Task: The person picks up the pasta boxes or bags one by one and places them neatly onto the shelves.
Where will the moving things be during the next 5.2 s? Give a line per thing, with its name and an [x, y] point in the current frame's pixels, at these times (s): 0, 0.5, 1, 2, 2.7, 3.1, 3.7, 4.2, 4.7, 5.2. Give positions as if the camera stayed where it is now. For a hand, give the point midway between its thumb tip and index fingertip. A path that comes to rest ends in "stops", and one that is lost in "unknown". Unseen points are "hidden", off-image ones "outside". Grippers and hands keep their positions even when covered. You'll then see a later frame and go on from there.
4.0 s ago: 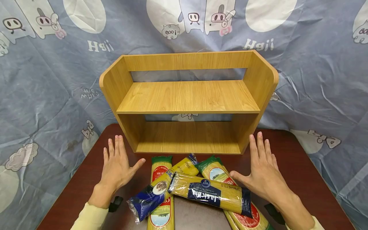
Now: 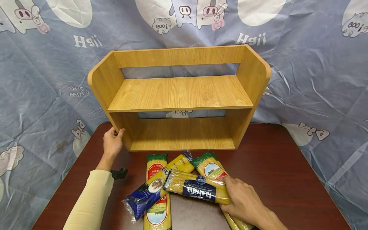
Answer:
La Sicilia spaghetti bag with navy label: [204, 189] [207, 187] [210, 182] [223, 149] [219, 139] [219, 136] [220, 134] [219, 134] [218, 135] [218, 137]
right hand: [228, 196] [230, 194] [230, 189] [241, 161] [233, 149] [231, 146] [230, 144] [228, 144] [227, 145] [227, 147]

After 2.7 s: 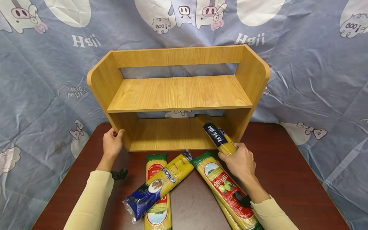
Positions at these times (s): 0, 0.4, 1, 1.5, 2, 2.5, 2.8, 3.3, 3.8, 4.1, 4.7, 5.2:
right hand: [233, 149] [230, 145] [230, 143] [228, 144] [227, 145] [227, 146] [227, 146] [226, 143] [227, 139] [227, 136] [227, 134] [233, 136]

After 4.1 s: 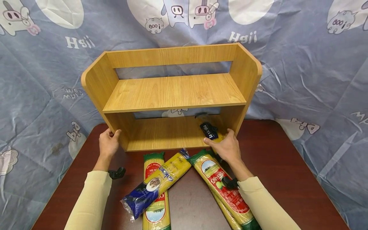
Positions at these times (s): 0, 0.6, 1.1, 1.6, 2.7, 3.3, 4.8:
right hand: [222, 133] [222, 132] [228, 133] [238, 142] [244, 167] [241, 176] [235, 190]

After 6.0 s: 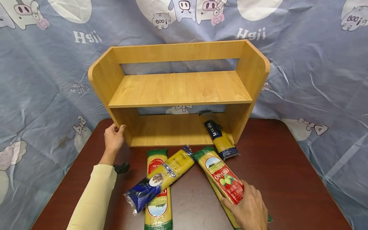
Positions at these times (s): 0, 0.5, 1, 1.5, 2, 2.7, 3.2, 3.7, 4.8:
green and red Olivoila spaghetti bag: [228, 183] [230, 183] [231, 182] [233, 181] [238, 179] [250, 170] [258, 157] [262, 138] [250, 99]
right hand: [236, 191] [239, 190] [240, 190] [242, 192] [248, 190] [261, 183] [269, 172] [272, 150] [259, 109]

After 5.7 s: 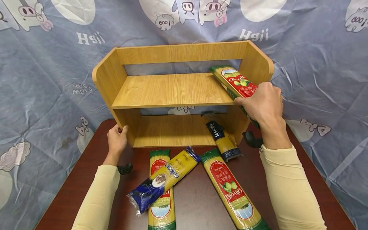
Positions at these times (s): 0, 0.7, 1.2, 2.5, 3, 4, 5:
green and red Olivoila spaghetti bag: [243, 87] [237, 85] [236, 86] [238, 90] stops
right hand: [250, 96] [244, 90] [242, 92] [247, 86] [260, 100] [269, 135] [249, 153]

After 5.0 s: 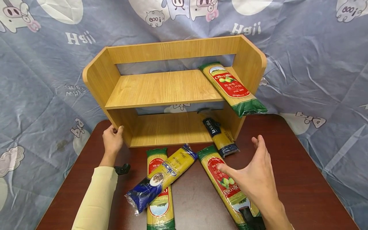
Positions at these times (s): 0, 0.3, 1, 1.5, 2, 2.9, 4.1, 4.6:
right hand: [244, 149] [231, 150] [212, 148] [195, 147] [185, 154] [178, 162] [183, 167] [187, 167]

